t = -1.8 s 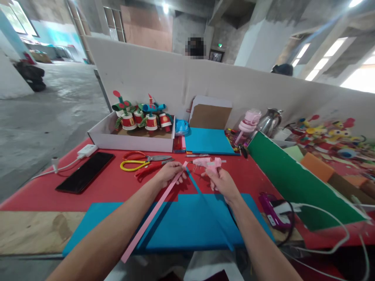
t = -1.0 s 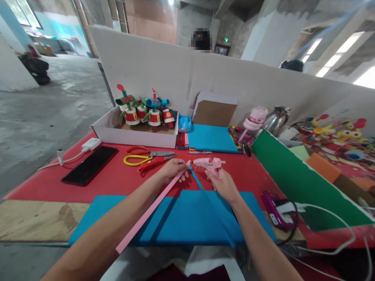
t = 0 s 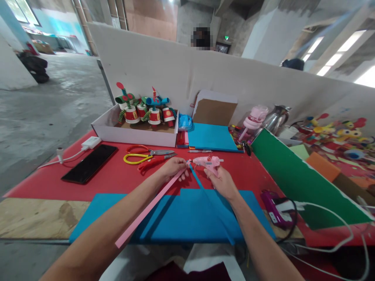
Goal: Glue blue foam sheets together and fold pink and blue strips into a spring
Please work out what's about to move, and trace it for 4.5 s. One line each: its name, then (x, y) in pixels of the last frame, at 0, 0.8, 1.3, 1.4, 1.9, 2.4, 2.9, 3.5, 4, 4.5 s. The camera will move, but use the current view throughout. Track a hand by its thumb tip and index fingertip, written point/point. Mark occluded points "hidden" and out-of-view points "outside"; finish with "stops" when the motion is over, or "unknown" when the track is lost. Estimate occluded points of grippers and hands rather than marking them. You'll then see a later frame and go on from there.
pink paper strip: (157, 199) (152, 191) (151, 190) (150, 189) (151, 192) (152, 191) (158, 193) (168, 192) stops
blue paper strip: (210, 201) (210, 201) (210, 201) (210, 201) (192, 165) (212, 195) (211, 201) (215, 202) (213, 201) (212, 199)
pink hot glue gun: (209, 162) (217, 161) (234, 166) (233, 166) (235, 169) stops
left hand: (191, 165)/(189, 168) (190, 164)/(189, 166) (185, 158)/(185, 160) (184, 157)/(185, 159) (185, 156)/(184, 159) (185, 157)/(184, 159) (186, 157)/(182, 159) (195, 165)/(188, 167) stops
right hand: (206, 168)/(207, 172) (213, 165)/(215, 172) (232, 164)/(236, 174) (232, 161)/(235, 168) (191, 168)/(191, 164) (193, 170)/(194, 171) (189, 161)/(189, 166) (190, 162)/(191, 170) stops

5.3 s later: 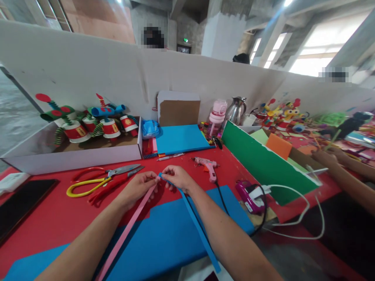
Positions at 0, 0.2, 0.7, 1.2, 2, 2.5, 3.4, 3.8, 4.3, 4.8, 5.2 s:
pink paper strip: (130, 225) (133, 225) (135, 227) (155, 224) (186, 220) (193, 197) (201, 167) (199, 166) (197, 156) (195, 165) (199, 150)
blue paper strip: (191, 212) (191, 212) (190, 204) (188, 182) (184, 152) (176, 149) (161, 143) (160, 146) (149, 147) (148, 151) (150, 151)
left hand: (165, 178)/(159, 182) (164, 178)/(157, 180) (157, 176)/(151, 177) unknown
right hand: (160, 175)/(162, 175) (159, 178)/(162, 179) (165, 167)/(166, 169) (162, 168)/(164, 174) (158, 176)/(160, 179) (172, 173)/(163, 168) (157, 169)/(163, 172) (162, 173)/(165, 173) (163, 179)/(160, 174) (158, 172)/(160, 174) (157, 172)/(160, 175)

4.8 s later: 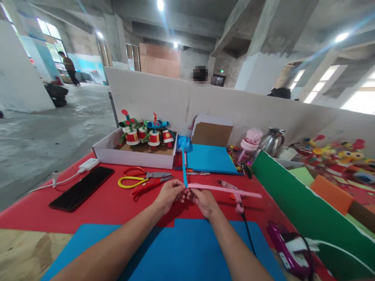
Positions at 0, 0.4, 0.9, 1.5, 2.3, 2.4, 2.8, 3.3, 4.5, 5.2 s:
pink paper strip: (224, 190) (229, 175) (153, 168) (159, 164) (159, 166) (157, 166) (157, 169) (159, 168) (180, 162) (176, 160)
blue paper strip: (184, 165) (185, 166) (185, 165) (199, 166) (204, 163) (203, 163) (205, 163) (204, 161) (227, 177) (228, 180)

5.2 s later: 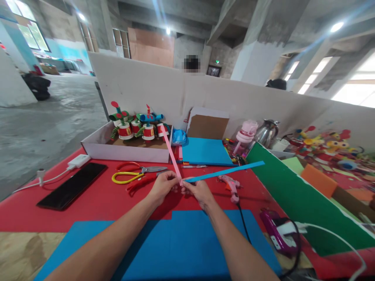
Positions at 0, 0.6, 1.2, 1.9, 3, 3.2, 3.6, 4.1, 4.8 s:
pink paper strip: (172, 154) (177, 152) (179, 162) (180, 161) (208, 168) (207, 172) (209, 170) (212, 172) (213, 171)
blue paper strip: (225, 172) (233, 184) (227, 178) (127, 201) (169, 155) (171, 154) (172, 156) (177, 154) (173, 154)

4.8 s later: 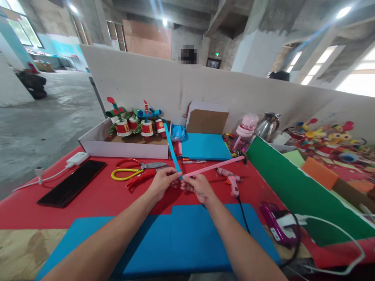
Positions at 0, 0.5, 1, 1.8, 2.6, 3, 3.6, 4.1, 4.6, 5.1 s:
pink paper strip: (213, 166) (213, 166) (218, 166) (220, 167) (203, 168) (139, 179) (140, 170) (140, 169) (137, 172) (131, 176)
blue paper strip: (172, 150) (170, 153) (179, 153) (179, 153) (181, 153) (182, 152) (190, 150) (189, 151) (187, 148) (184, 151)

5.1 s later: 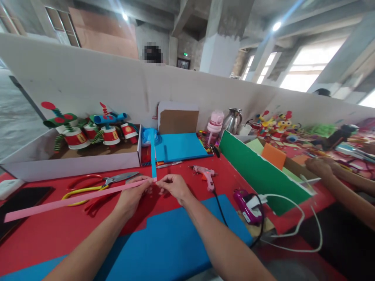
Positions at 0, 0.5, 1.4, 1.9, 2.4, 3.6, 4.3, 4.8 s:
pink paper strip: (84, 197) (82, 200) (87, 198) (87, 199) (113, 167) (146, 150) (147, 146) (147, 150)
blue paper strip: (153, 155) (158, 153) (157, 149) (159, 146) (170, 152) (190, 169) (197, 170) (185, 169)

